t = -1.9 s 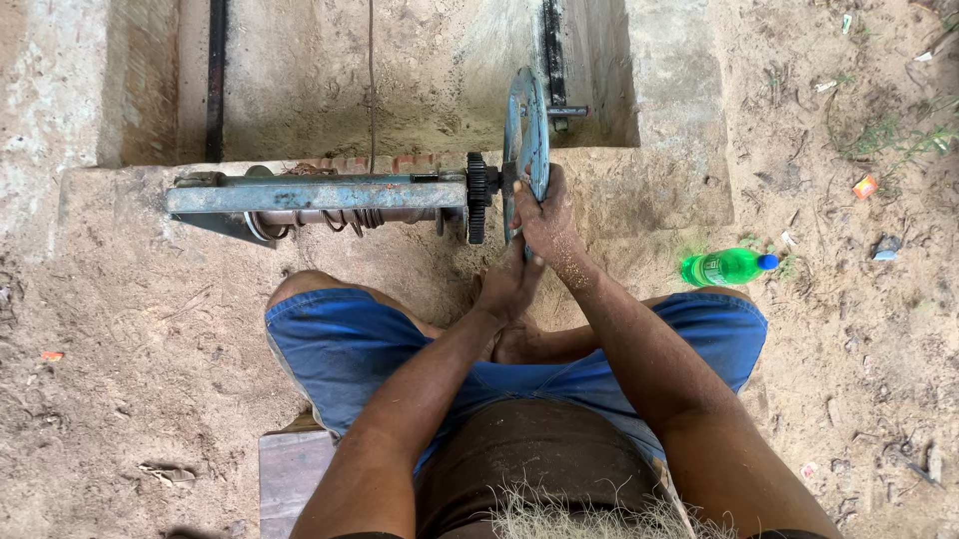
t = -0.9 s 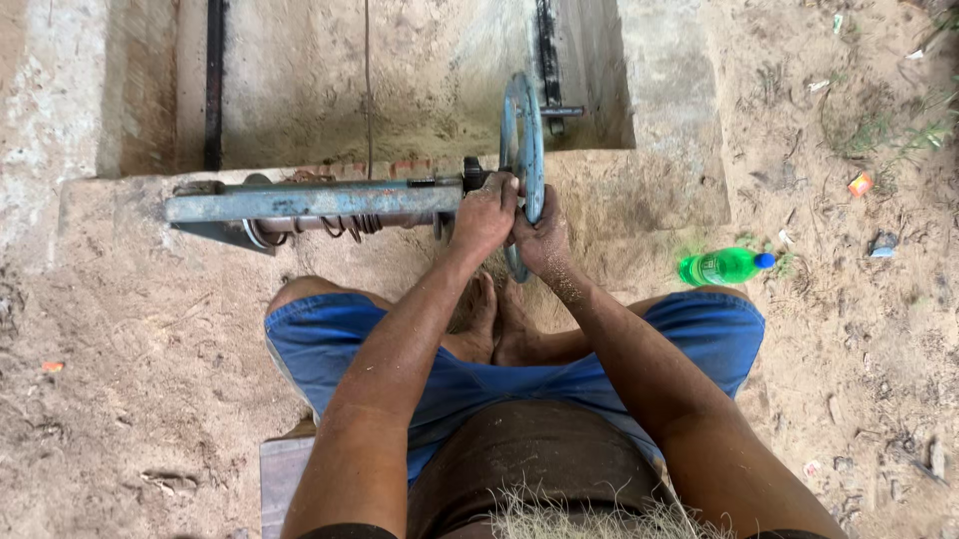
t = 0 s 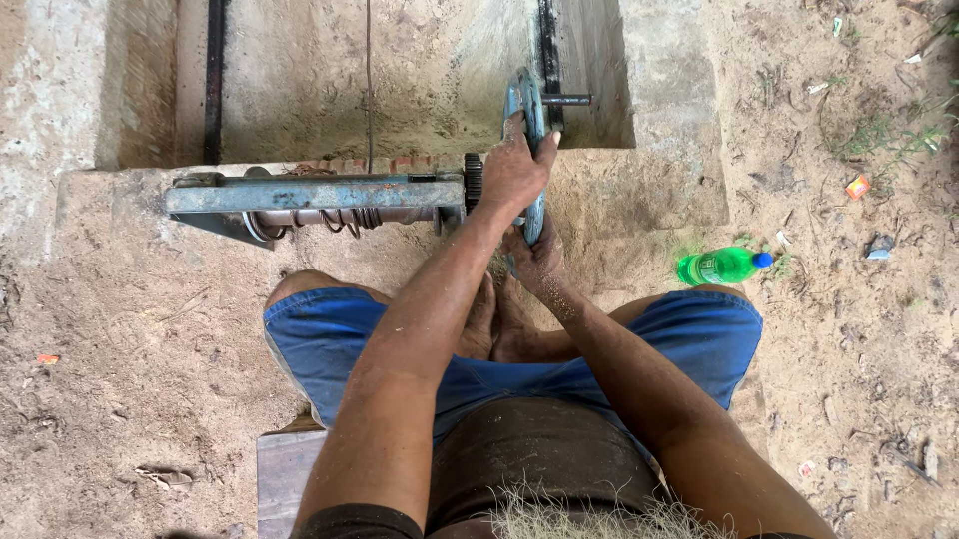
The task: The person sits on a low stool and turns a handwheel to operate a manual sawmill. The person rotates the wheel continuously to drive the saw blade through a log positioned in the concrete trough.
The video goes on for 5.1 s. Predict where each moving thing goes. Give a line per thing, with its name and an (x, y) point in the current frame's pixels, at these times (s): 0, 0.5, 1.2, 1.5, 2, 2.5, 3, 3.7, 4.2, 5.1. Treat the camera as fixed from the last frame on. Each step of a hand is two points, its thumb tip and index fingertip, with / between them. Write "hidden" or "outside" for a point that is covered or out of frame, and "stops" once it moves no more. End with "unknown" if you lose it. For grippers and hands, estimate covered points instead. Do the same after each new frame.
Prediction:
blue metal handwheel with crank handle: (524, 169) (520, 169) (516, 163) (518, 167) (512, 161) (518, 162) (522, 168) (521, 164) (511, 152) (511, 158)
left hand: (553, 134)/(518, 111) (544, 171)/(520, 147) (546, 234)/(523, 200) (548, 246)/(518, 207) (545, 244)/(517, 202) (519, 256)/(513, 222) (535, 116)/(506, 102) (549, 160)/(516, 133) (540, 199)/(508, 164) (520, 229)/(513, 213)
right hand: (513, 232)/(522, 207) (508, 254)/(511, 235) (538, 239)/(532, 236) (542, 163)/(530, 163) (510, 131)/(517, 126) (519, 186)/(532, 174) (521, 204)/(531, 191) (510, 259)/(521, 235) (540, 239)/(548, 245) (508, 150)/(517, 144)

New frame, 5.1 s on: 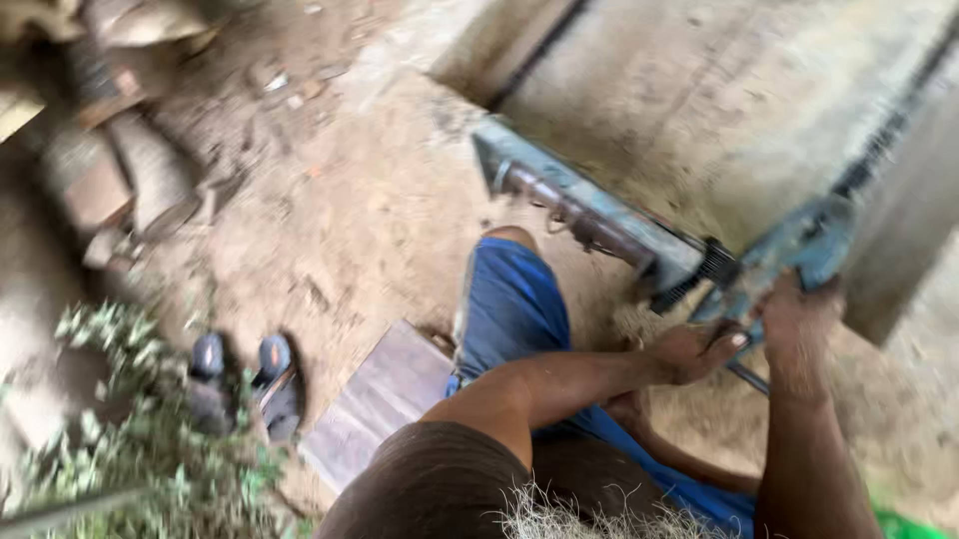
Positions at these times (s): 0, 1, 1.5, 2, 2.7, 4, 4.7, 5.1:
blue metal handwheel with crank handle: (776, 275) (752, 262) (756, 252) (762, 250) (745, 272) (774, 267) (773, 260) (760, 266)
left hand: (734, 339)/(730, 320) (824, 262)/(810, 248) (795, 305)/(783, 259) (776, 333)/(773, 277) (724, 299)/(718, 274) (841, 296)/(809, 290) (799, 334)/(787, 274) (764, 345)/(760, 292)
right hand: (783, 268)/(793, 268) (682, 327)/(704, 322) (766, 331)/(757, 327) (816, 218)/(819, 210) (782, 268)/(802, 252) (755, 335)/(765, 323) (832, 218)/(828, 217) (796, 240)/(816, 236)

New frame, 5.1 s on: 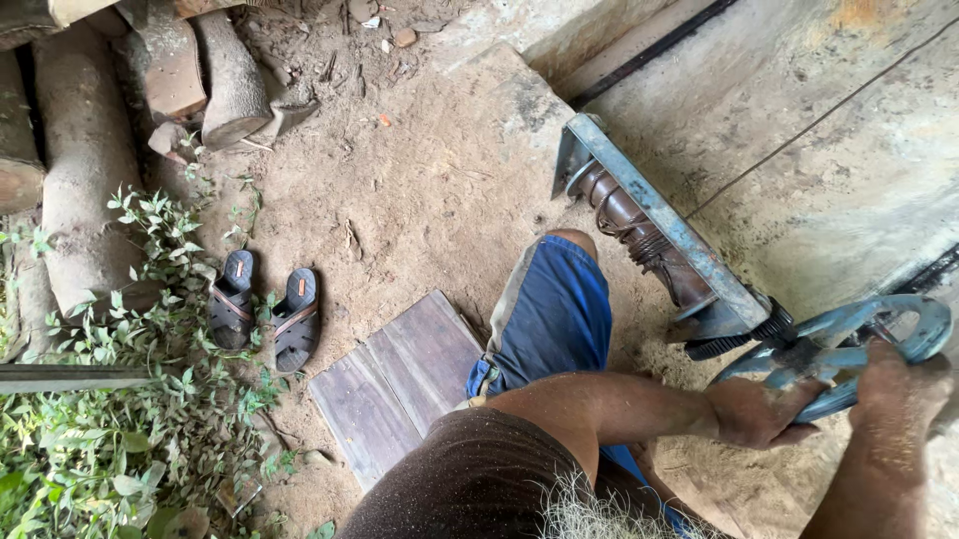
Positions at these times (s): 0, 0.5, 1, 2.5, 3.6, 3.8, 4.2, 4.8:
blue metal handwheel with crank handle: (830, 359) (852, 382) (854, 375) (871, 355) (864, 361) (862, 366) (853, 371) (854, 368)
left hand: (808, 436)/(821, 384) (761, 418)/(757, 409) (905, 362)/(867, 346) (856, 414)/(847, 364) (791, 437)/(797, 389) (785, 431)/(782, 392) (832, 359)/(832, 352) (923, 379)/(889, 356)
right hand: (879, 347)/(898, 351) (861, 381)/(894, 388) (821, 403)/(877, 395) (943, 361)/(946, 359) (856, 369)/(940, 383) (851, 372)/(937, 385) (852, 375)/(929, 388) (837, 379)/(930, 387)

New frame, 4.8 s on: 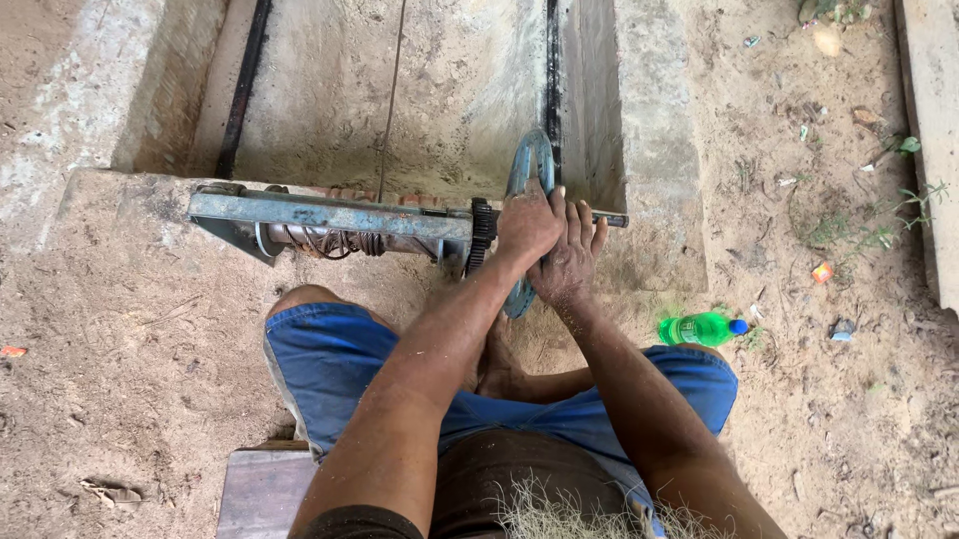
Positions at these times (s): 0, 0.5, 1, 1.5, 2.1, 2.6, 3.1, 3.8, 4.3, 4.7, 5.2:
left hand: (560, 193)/(538, 192) (563, 225)/(539, 207) (549, 264)/(523, 229) (544, 283)/(526, 252) (518, 268)/(516, 260) (547, 200)/(553, 184) (574, 193)/(554, 181) (575, 240)/(557, 225) (575, 269)/(548, 228) (569, 287)/(548, 254) (530, 216)/(513, 202)
right hand: (524, 243)/(563, 199) (546, 281)/(560, 230) (533, 159)/(541, 154) (532, 181)/(543, 171) (531, 204)/(550, 188) (521, 265)/(534, 246) (511, 291)/(521, 268) (594, 212)/(590, 206) (544, 182)/(553, 166) (546, 211)/(561, 182) (535, 216)/(557, 208)

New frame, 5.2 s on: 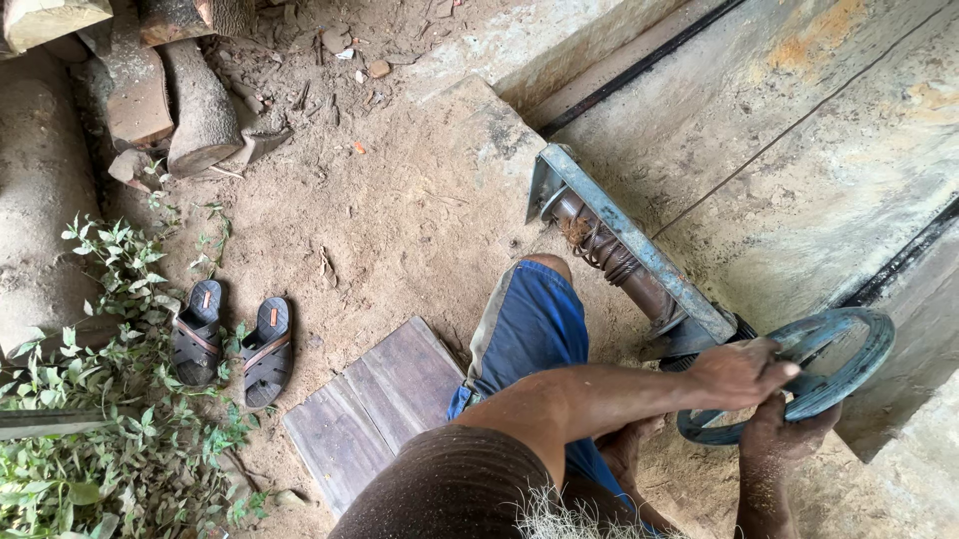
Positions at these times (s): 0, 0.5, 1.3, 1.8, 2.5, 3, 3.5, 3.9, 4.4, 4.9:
left hand: (793, 374)/(775, 350) (860, 418)/(826, 398) (819, 449)/(812, 406) (782, 444)/(786, 395) (757, 451)/(762, 390) (778, 385)/(761, 360) (857, 419)/(827, 409) (813, 434)/(799, 403) (795, 448)/(793, 400) (770, 449)/(771, 399)
right hand: (789, 379)/(814, 393) (795, 360)/(779, 407) (730, 421)/(737, 436) (862, 417)/(855, 413) (794, 369)/(806, 367) (785, 387)/(799, 385) (769, 398)/(789, 397) (714, 418)/(730, 412) (887, 415)/(882, 409) (826, 360)/(833, 349)

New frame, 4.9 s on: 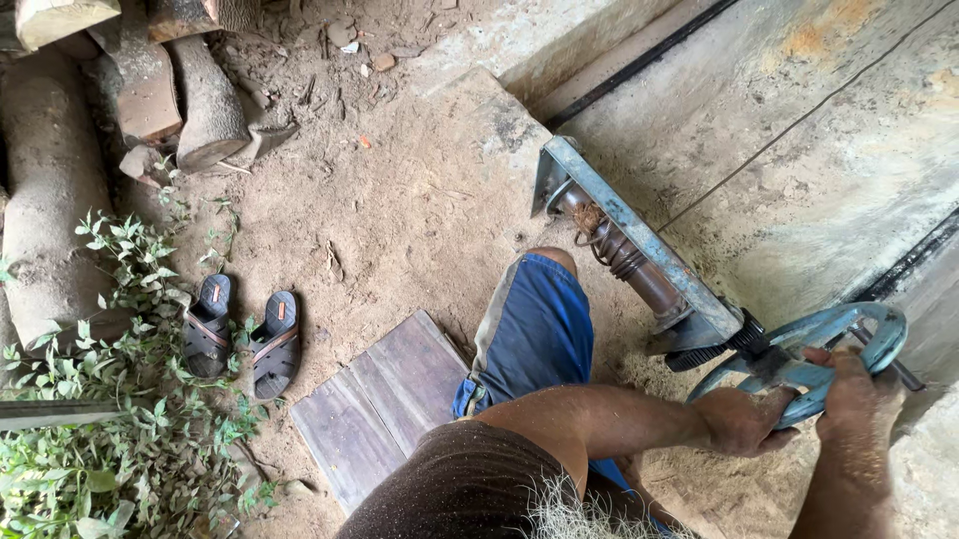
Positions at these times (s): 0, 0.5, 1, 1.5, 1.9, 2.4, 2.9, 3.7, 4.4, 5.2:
blue metal handwheel with crank handle: (797, 367) (809, 376) (809, 376) (816, 383) (817, 382) (819, 377) (805, 380) (826, 375) (846, 379) (797, 379)
left hand: (788, 445)/(789, 395) (741, 460)/(726, 436) (785, 424)/(786, 402) (899, 396)/(865, 393) (884, 409)/(857, 415) (877, 422)/(846, 419) (835, 422)/(818, 404) (816, 428)/(825, 385) (768, 446)/(797, 416) (885, 382)/(836, 378)
right hand: (847, 355)/(854, 345) (825, 392)/(851, 386) (829, 387)/(856, 383) (854, 369)/(833, 396) (832, 396)/(846, 391) (790, 402)/(820, 391) (888, 402)/(882, 400) (857, 359)/(892, 359) (821, 390)/(883, 398) (693, 414)/(704, 409)

